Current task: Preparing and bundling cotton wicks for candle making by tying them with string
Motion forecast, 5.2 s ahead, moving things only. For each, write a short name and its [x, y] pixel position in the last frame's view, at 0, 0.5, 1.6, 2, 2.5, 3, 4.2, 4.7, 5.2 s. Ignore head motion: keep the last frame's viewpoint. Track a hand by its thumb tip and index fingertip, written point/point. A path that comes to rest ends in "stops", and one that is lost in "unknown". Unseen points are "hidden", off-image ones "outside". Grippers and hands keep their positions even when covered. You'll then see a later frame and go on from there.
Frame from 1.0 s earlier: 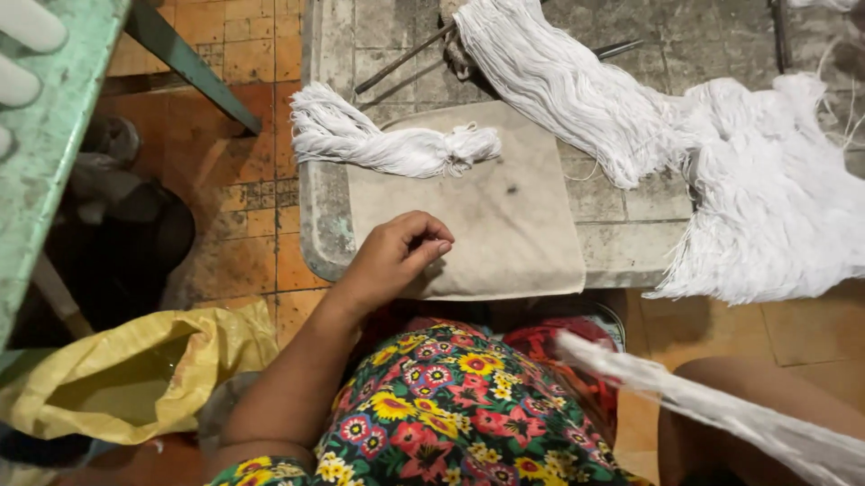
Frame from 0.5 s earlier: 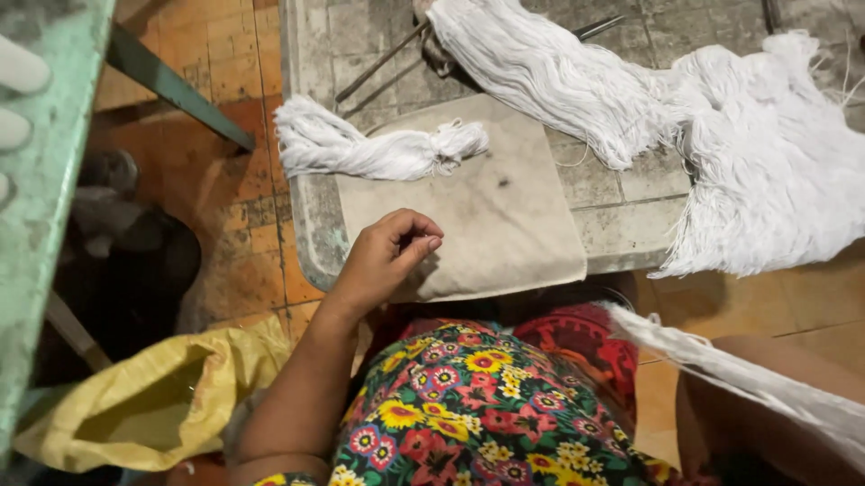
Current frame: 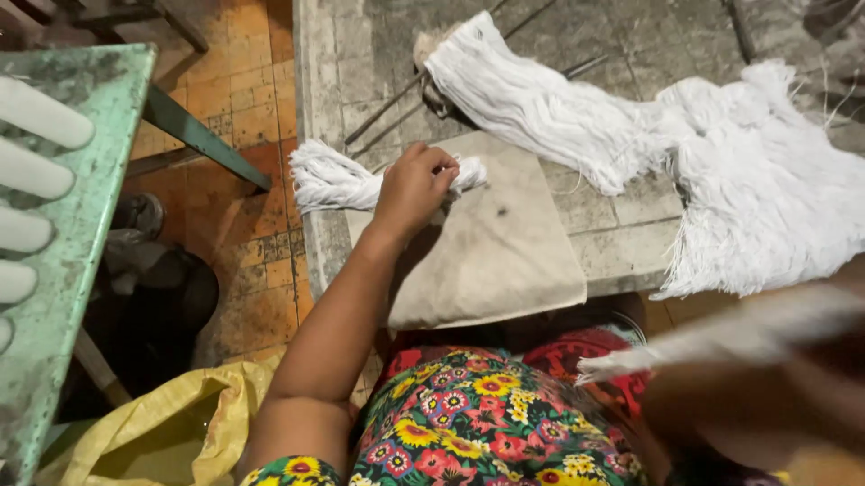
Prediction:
small bundle of white cotton wicks: [716, 337] [521, 172] [549, 189] [563, 197] [594, 275] [592, 279] [501, 155] [480, 210] [503, 163]
single white cotton string: hidden hidden hidden hidden [497, 223] [511, 225] hidden hidden [451, 162]
left hand: [453, 172]/[454, 168] [453, 173]/[451, 168] [456, 186]/[459, 172] [508, 233]/[528, 199] [366, 234]/[366, 243] [389, 232]/[388, 225] [464, 159]/[482, 134] [467, 181]/[465, 168] [445, 164]/[442, 155]
right hand: outside [483, 177]/[483, 151] unknown

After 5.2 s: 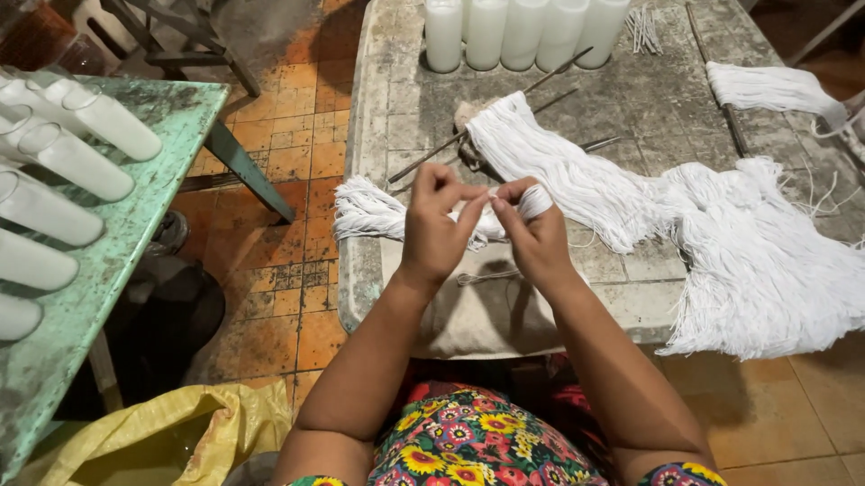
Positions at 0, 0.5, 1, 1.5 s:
small bundle of white cotton wicks: [535, 203] [545, 211] [521, 229] [631, 209]
single white cotton string: [491, 197] [497, 200] [508, 206] hidden
left hand: [485, 198]/[484, 191] [491, 203]/[488, 196] [498, 207]/[499, 200] [494, 239]/[498, 232]
right hand: [494, 199]/[496, 199] [492, 205]/[501, 197] [526, 198]/[519, 214] [732, 131]/[730, 119]

